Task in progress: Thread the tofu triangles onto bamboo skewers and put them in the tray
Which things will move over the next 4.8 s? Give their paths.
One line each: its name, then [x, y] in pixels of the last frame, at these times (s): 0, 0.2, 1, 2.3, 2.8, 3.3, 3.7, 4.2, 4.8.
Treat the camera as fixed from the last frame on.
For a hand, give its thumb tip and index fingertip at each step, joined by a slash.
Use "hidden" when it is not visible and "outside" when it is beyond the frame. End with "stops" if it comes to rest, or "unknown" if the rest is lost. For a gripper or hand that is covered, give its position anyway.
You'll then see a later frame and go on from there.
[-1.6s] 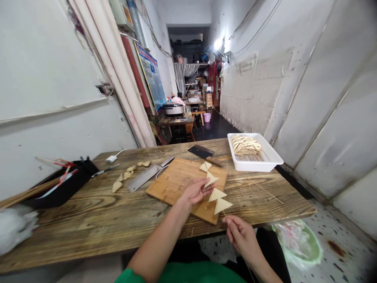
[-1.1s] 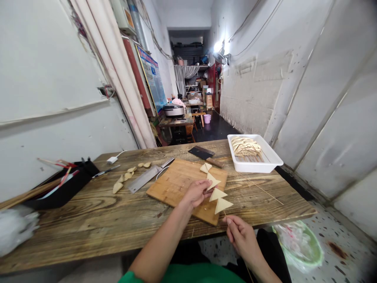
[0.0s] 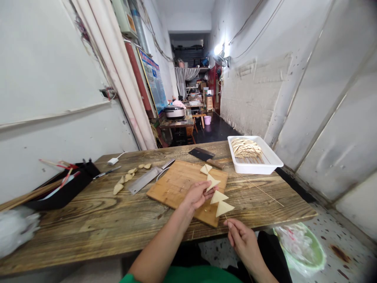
bamboo skewer with three tofu triangles: [219, 198] [219, 198] [219, 196] [252, 184] [253, 189] [255, 195] [218, 193] [221, 196] [215, 201]
right hand: [228, 223]/[223, 224] [228, 222]/[223, 223] [227, 221]/[222, 223] [244, 210]/[239, 222] unknown

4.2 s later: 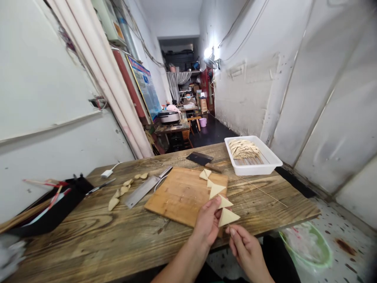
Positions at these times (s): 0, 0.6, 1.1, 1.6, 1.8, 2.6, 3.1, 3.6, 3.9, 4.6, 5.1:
bamboo skewer with three tofu triangles: [223, 204] [217, 210] [219, 209] [237, 204] [248, 190] [246, 139] [240, 140] [239, 141] hidden hidden hidden
thin bamboo skewer: [272, 197] [272, 197] [272, 197] [272, 197] [272, 197] [272, 197] [272, 197] [272, 197] [264, 193] [251, 216] [231, 218]
pale tofu triangle: [210, 184] [210, 184] [210, 184] [210, 184] [210, 184] [210, 184] [210, 184] [210, 184] [210, 184] [206, 192] [203, 189]
left hand: [221, 197]/[225, 199] [209, 191]/[212, 189] [214, 193]/[216, 194] [210, 189]/[209, 186] [201, 194]/[200, 190] [190, 201]/[190, 199] unknown
right hand: [230, 228]/[225, 232] [227, 234]/[222, 239] [228, 233]/[223, 239] [244, 224]/[238, 227] [255, 212]/[250, 211] [251, 143]/[253, 145] [244, 144]/[246, 143] [245, 161]/[246, 163] [267, 193]/[263, 195] [254, 224]/[253, 226] [242, 238]/[236, 227]

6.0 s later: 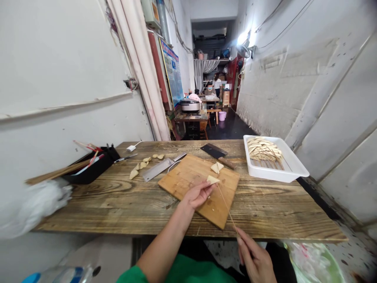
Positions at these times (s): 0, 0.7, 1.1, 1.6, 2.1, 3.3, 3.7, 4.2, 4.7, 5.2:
thin bamboo skewer: [227, 209] [222, 213] [221, 210] [221, 209] [221, 209] [221, 210] [222, 209] [225, 209] [235, 202] [239, 199]
pale tofu triangle: [213, 180] [210, 184] [211, 185] [212, 186] [213, 187] [215, 191] [217, 193] [221, 196] [233, 202] [235, 203]
left hand: [209, 182]/[210, 179] [207, 184]/[208, 184] [208, 184]/[210, 185] [208, 186]/[209, 186] [210, 187]/[210, 187] [212, 188]/[214, 188] [214, 190]/[216, 190] [218, 192]/[219, 193] [224, 181]/[224, 182] [216, 172]/[215, 169]
right hand: [239, 243]/[233, 227] [236, 246]/[229, 229] [235, 242]/[228, 225] [234, 242]/[227, 225] [235, 243]/[228, 226] [235, 246]/[228, 227] [234, 243]/[228, 226] [234, 235]/[227, 222] [242, 218]/[235, 211] [246, 220]/[239, 213]

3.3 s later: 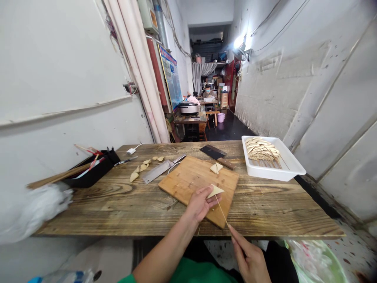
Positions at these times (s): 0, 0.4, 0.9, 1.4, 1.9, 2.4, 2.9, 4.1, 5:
thin bamboo skewer: [221, 208] [221, 208] [224, 208] [234, 201] [238, 198] [232, 203] [222, 211] [222, 209] [224, 207]
pale tofu triangle: [215, 191] [217, 193] [221, 196] [235, 201] [239, 202] [235, 209] [225, 217] stops
pale tofu triangle: [214, 168] [214, 168] [214, 168] [214, 168] [216, 167] [214, 184] [210, 185] [213, 187] [215, 188]
left hand: [212, 188]/[214, 188] [213, 189]/[215, 189] [218, 192]/[219, 193] [223, 181]/[223, 182] [216, 172]/[214, 170] [215, 179]/[212, 177] [208, 183]/[212, 183] [214, 184]/[215, 184] [214, 183]/[217, 186]
right hand: [235, 243]/[227, 226] [234, 240]/[228, 224] [233, 233]/[227, 221] [241, 216]/[234, 210] [245, 218]/[238, 212] [242, 226]/[235, 219] [232, 238]/[227, 228] [233, 238]/[227, 228] [235, 236]/[229, 225]

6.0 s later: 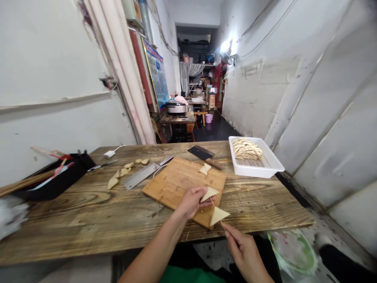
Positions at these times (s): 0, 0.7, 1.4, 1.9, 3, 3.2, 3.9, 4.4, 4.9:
thin bamboo skewer: [216, 210] [224, 199] [228, 199] [226, 202] [225, 204] [225, 205] [217, 207] [214, 208] [210, 211]
pale tofu triangle: [219, 215] [226, 204] [230, 205] [229, 208] [228, 211] [227, 211] [219, 214] [217, 216] [214, 220]
pale tofu triangle: [210, 193] [222, 195] [227, 195] [224, 198] [224, 201] [223, 201] [215, 203] [212, 205] [209, 210]
pale tofu triangle: [203, 171] [203, 171] [200, 171] [198, 171] [191, 165] [195, 168] [196, 182] [196, 179] [198, 185]
left hand: [210, 188]/[212, 192] [208, 173]/[208, 174] unknown
right hand: [227, 234]/[219, 224] [232, 221]/[225, 213] [237, 221]/[231, 214] [235, 225]/[229, 217] [235, 228]/[228, 220] [232, 229]/[227, 220] [225, 235]/[219, 224] [224, 237]/[218, 225] [222, 244]/[215, 231]

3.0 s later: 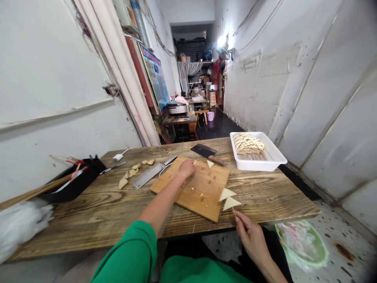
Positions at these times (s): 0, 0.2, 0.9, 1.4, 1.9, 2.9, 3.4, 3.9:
thin bamboo skewer: [228, 197] [227, 198] [219, 200] [217, 201] [213, 204] [214, 203] stops
pale tofu triangle: [230, 204] [230, 203] [222, 206] [220, 208] [217, 212] [218, 212] stops
pale tofu triangle: [226, 194] [225, 194] [217, 196] [215, 198] [212, 203] [213, 202] stops
pale tofu triangle: [194, 163] [197, 165] [199, 179] [198, 175] [201, 181] [206, 184] [209, 185] [211, 187]
left hand: [195, 167]/[196, 167] [197, 164]/[198, 165] [200, 176]/[202, 171] [199, 174]/[199, 174] [198, 178]/[200, 178] [205, 180]/[206, 181] [206, 182]/[209, 183] [210, 184]/[212, 185]
right hand: [237, 219]/[231, 212] [235, 220]/[230, 212] [228, 225]/[223, 216] [227, 227]/[221, 217] [225, 233]/[219, 222] [226, 230]/[219, 220] stops

